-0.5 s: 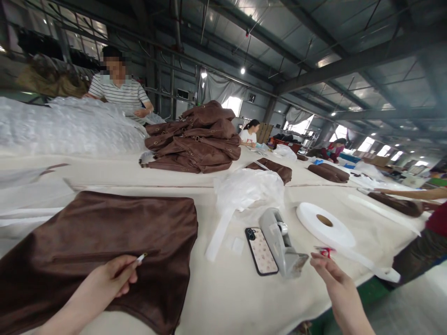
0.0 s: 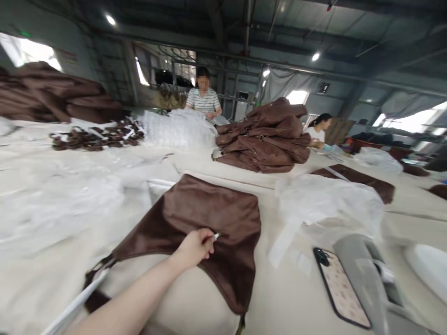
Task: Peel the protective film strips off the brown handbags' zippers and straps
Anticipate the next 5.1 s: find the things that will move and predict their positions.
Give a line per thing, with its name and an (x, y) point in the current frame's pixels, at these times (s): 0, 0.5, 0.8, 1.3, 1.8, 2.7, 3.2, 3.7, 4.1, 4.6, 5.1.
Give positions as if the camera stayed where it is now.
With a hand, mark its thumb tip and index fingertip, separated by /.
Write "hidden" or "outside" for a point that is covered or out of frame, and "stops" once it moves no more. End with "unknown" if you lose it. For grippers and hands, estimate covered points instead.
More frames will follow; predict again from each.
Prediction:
brown leather handbag: (208, 223) (208, 221) (205, 215) stops
left hand: (215, 238)/(213, 246) (211, 240)/(213, 245) (208, 242)/(212, 231) (210, 242)/(215, 240) (211, 242)/(219, 243) (211, 239)/(217, 239) (208, 242)/(214, 220) (211, 242)/(221, 223) (207, 230)/(211, 220) (214, 233)/(215, 231) (219, 233)/(219, 232)

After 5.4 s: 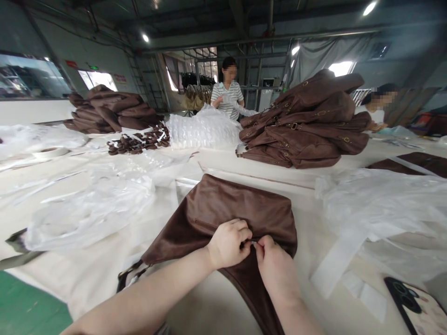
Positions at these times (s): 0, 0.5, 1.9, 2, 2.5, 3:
brown leather handbag: (232, 217) (234, 217) (238, 223) (239, 223) (237, 223) (233, 218)
left hand: (248, 243)/(249, 242) (250, 239)/(248, 236) (238, 239)/(243, 245) (240, 241)/(245, 246) (231, 221)/(240, 209) (234, 223)/(233, 200)
right hand: (259, 245)/(260, 250) (255, 262)/(255, 269) (277, 246)/(280, 253) (276, 246)/(278, 250) (253, 244)/(251, 246) (248, 235)/(248, 241)

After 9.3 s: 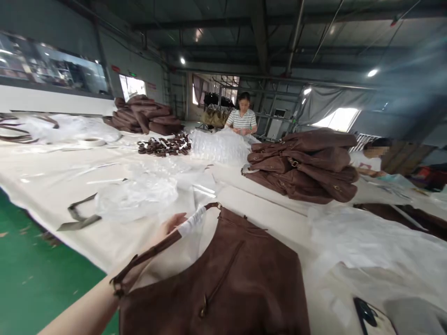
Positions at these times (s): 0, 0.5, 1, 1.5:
brown leather handbag: (234, 284) (245, 255) (253, 233) (253, 229)

